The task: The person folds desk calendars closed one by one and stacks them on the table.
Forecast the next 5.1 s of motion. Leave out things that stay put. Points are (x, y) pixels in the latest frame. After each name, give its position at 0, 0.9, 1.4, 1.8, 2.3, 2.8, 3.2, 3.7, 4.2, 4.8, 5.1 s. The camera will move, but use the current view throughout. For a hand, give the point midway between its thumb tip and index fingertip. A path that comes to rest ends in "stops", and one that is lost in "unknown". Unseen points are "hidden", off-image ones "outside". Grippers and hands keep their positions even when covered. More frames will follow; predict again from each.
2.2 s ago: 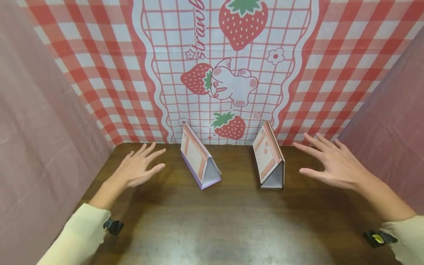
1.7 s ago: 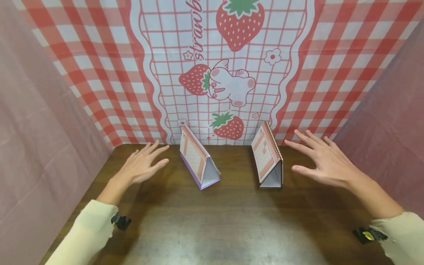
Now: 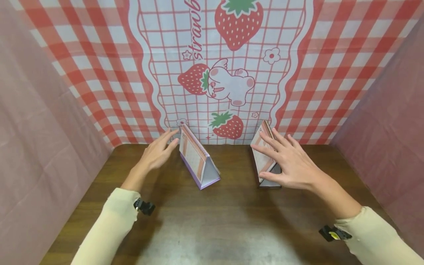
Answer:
left hand: (183, 134) (183, 130) (184, 128) (184, 128) (185, 128) (187, 127) (190, 127) (194, 129) stops
right hand: (258, 160) (243, 169) (238, 166) (236, 160) (231, 160) (227, 161) (222, 167) (220, 169) stops

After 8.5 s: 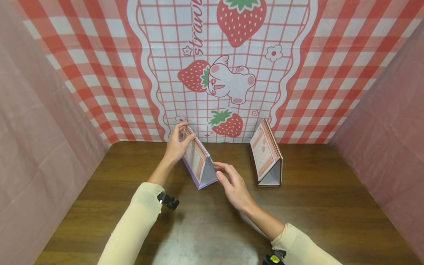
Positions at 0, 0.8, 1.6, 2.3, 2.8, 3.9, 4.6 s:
left hand: (197, 128) (196, 128) (197, 128) (196, 129) (196, 129) (194, 127) (179, 105)
right hand: (218, 167) (222, 164) (223, 160) (221, 156) (218, 155) (213, 154) (212, 153)

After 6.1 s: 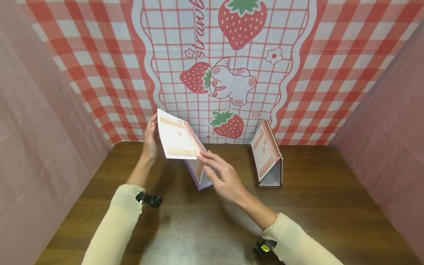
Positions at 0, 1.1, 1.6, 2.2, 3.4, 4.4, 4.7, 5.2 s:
left hand: (161, 117) (167, 135) (179, 139) (184, 140) (185, 129) (194, 128) unknown
right hand: (205, 163) (203, 170) (203, 172) (204, 171) (221, 161) (218, 166) stops

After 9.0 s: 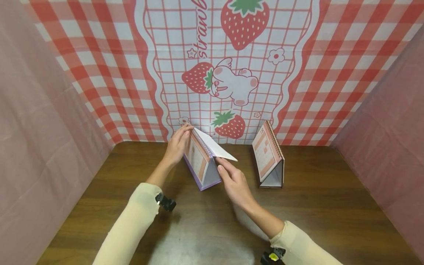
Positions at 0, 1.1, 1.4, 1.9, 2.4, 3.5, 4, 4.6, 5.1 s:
right hand: (221, 161) (221, 156) (221, 155) (223, 149) (222, 149) (211, 154) (210, 156) (206, 162) (205, 164)

